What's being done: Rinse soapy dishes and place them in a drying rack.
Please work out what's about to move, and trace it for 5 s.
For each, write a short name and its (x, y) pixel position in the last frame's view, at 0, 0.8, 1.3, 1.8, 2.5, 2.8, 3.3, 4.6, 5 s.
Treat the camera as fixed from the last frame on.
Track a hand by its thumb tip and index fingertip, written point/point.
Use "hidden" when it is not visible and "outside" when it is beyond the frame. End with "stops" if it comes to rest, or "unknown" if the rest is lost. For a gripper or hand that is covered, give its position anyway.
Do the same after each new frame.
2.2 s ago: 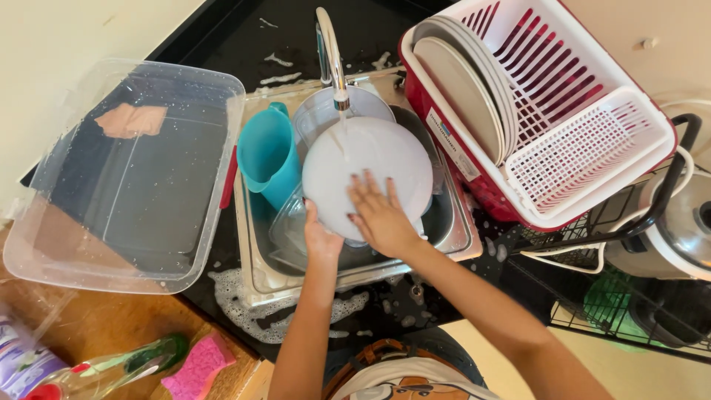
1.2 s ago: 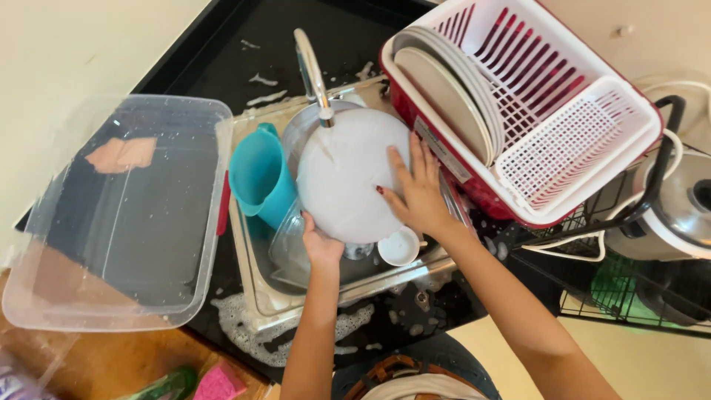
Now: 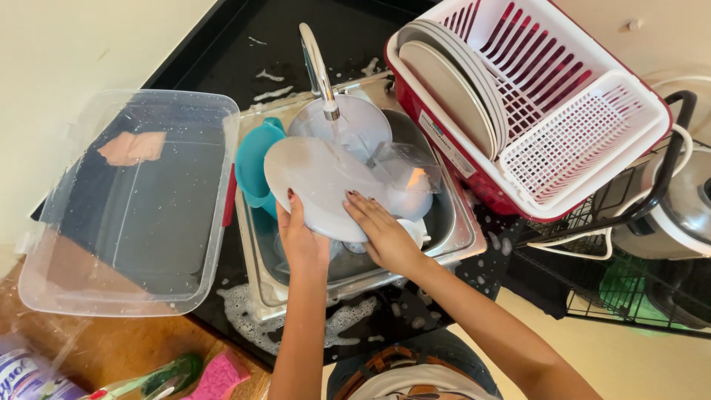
light grey dinner plate: (328, 189) (333, 216) (338, 236) (335, 236) (637, 21) (488, 54) (450, 81) (446, 68) (446, 68)
light grey dinner plate: (342, 133) (342, 133) (342, 133) (342, 133) (342, 133) (342, 133) (342, 133) (327, 137) (329, 104)
left hand: (294, 197)/(288, 176) (299, 194)/(321, 169) (310, 206)/(329, 186) (305, 212)/(327, 189) (344, 187)/(354, 170) (393, 147)/(407, 137) (422, 116)/(447, 104) (311, 209)/(319, 197) (319, 205)/(328, 198)
right hand: (359, 243)/(346, 201) (399, 239)/(374, 221) (405, 244)/(375, 227) (404, 258)/(378, 239) (642, 107)/(640, 97) (527, 93)/(532, 72) (488, 106)/(478, 76) (349, 106)/(348, 101) (356, 94)/(344, 77)

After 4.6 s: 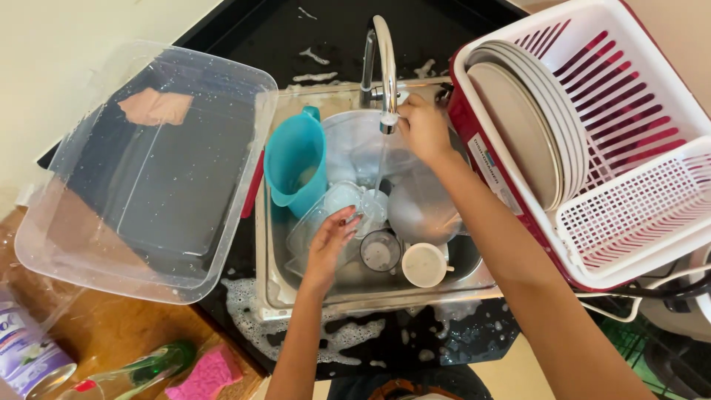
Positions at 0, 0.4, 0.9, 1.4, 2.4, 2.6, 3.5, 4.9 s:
light grey dinner plate: (369, 150) (389, 126) (421, 139) (402, 189) (376, 199) (367, 198) (397, 176) (390, 191)
left hand: (338, 225)/(348, 212) (347, 222)/(357, 215) (362, 208)/(361, 185) (328, 197)/(338, 186) (311, 221)/(322, 210) (312, 223)/(320, 210) (340, 194)/(352, 188) (325, 193)/(346, 183)
right hand: (399, 121)/(399, 115) (418, 118)/(410, 97) (476, 160)/(477, 138) (468, 216)/(489, 190) (335, 213)/(337, 172) (346, 215)/(342, 177) (467, 178)/(469, 145) (448, 217)/(455, 192)

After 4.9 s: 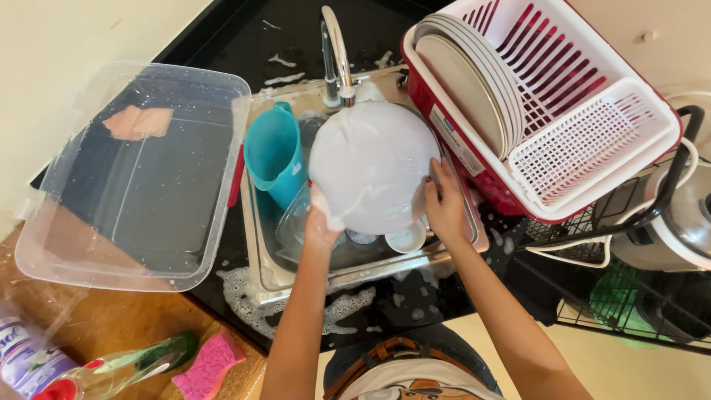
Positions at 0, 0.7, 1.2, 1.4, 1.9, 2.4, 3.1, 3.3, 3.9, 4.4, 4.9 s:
light grey dinner plate: (374, 168) (373, 181) (367, 170) (377, 167) (376, 168) (392, 181) (379, 190) (385, 175) (358, 179) (393, 162) (379, 225)
left hand: (314, 180)/(333, 170) (311, 202)/(329, 188) (312, 200)/(325, 185) (317, 197)/(333, 184) (306, 193)/(342, 180) (332, 166)/(357, 162) (313, 191)/(325, 182) (319, 194)/(331, 182) (296, 201)/(300, 189) (343, 180)/(360, 174) (341, 182)/(369, 161)
right hand: (431, 183)/(434, 159) (321, 188)/(314, 157) (368, 182)/(378, 150) (336, 212)/(325, 180) (410, 147)/(424, 106) (430, 193)/(425, 158) (396, 237)/(389, 202) (353, 197)/(362, 162) (382, 215)/(378, 183) (432, 190)/(442, 144) (442, 250)/(413, 223)

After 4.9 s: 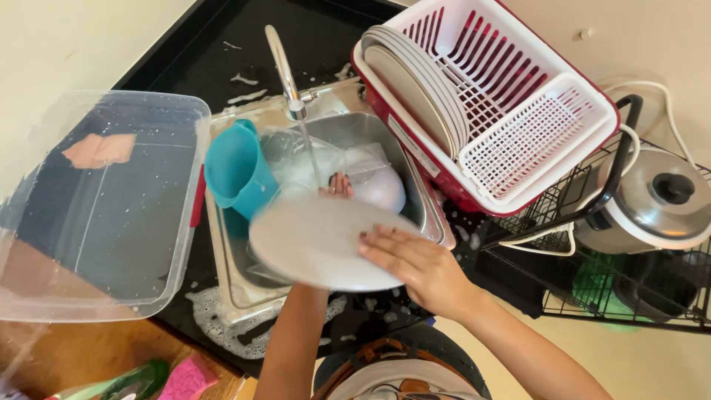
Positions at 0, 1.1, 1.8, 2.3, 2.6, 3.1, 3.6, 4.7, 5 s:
light grey dinner plate: (337, 242) (618, 25) (413, 93) (367, 42) stops
small white teacup: (368, 254) (368, 254) (368, 254) (368, 254) (367, 239) (335, 201) (304, 173) (303, 160) (295, 154)
red and white drying rack: (484, 100) (484, 100) (484, 100) (484, 100) (484, 100) (484, 100) (484, 100) (447, 71) (440, 63)
left hand: (309, 202)/(335, 179) (343, 205)/(351, 204) (399, 178)/(384, 155) (321, 213)/(325, 207) (311, 232)/(314, 225) (312, 204)/(316, 195) (289, 167)/(296, 163) (281, 151)/(303, 143) (270, 147)/(289, 139)
right hand: (401, 260)/(367, 238) (607, 118)/(610, 116) (438, 130)/(431, 100) (406, 206)/(400, 186) (371, 231)/(378, 221) (352, 200)/(349, 200) (332, 163)/(327, 158) (426, 148)/(394, 137) (390, 146)/(370, 134)

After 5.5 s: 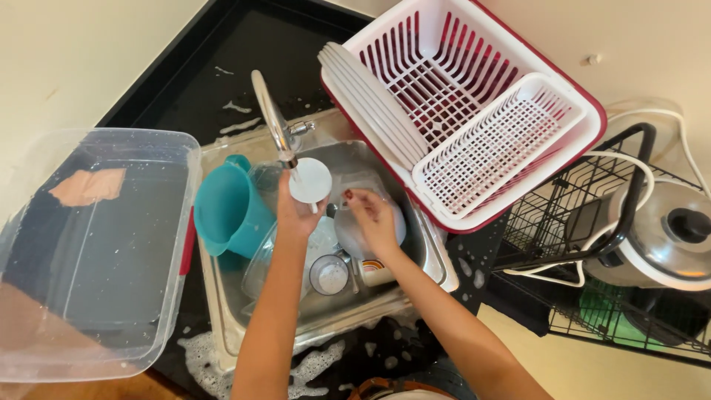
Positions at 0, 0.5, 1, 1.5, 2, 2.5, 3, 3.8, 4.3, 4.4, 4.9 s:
small white teacup: (309, 181) (312, 191) (314, 200) (315, 172) (313, 185) (313, 175) (314, 200) (331, 213) (427, 132) (440, 83) (426, 109)
left hand: (281, 171)/(302, 166) (292, 179)/(313, 177) (297, 187)/(316, 183) (292, 176)/(307, 165) (288, 180)/(307, 166) (295, 174)/(310, 170) (298, 190)/(312, 180) (312, 202)/(327, 196) (364, 201)/(362, 194) (413, 201)/(405, 181) (477, 195)/(472, 167)
right hand: (356, 197)/(350, 189) (333, 230)/(307, 207) (321, 203)/(313, 194) (333, 161)/(325, 163) (320, 143)/(311, 155) (306, 207)/(307, 183) (319, 204)/(315, 200) (326, 229)/(335, 181) (425, 153)/(412, 117) (435, 101)/(428, 69) (425, 123)/(419, 98)

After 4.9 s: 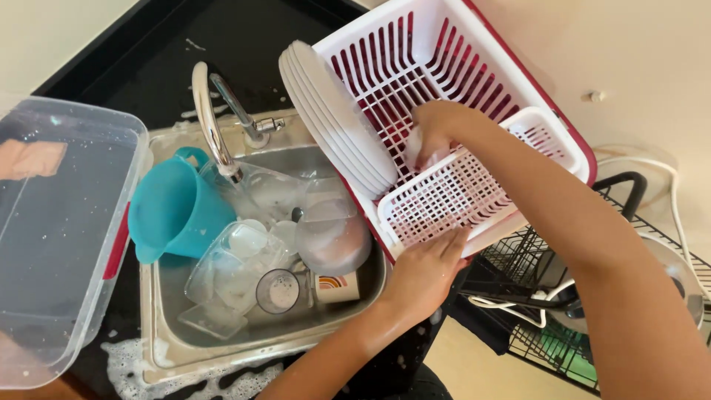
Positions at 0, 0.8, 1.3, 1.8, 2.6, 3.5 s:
small white teacup: (284, 236) (284, 236) (284, 236) (284, 236) hidden (275, 189)
left hand: (462, 263)/(462, 230) (465, 256)/(470, 223) (337, 254)/(322, 227) (300, 289)/(291, 254) (298, 290)/(286, 257) (302, 269)/(293, 242)
right hand: (417, 161)/(416, 131) (415, 165)/(432, 157) (397, 168)/(412, 150) (348, 263)/(362, 262) (297, 201)/(303, 204) (295, 209)/(290, 209)

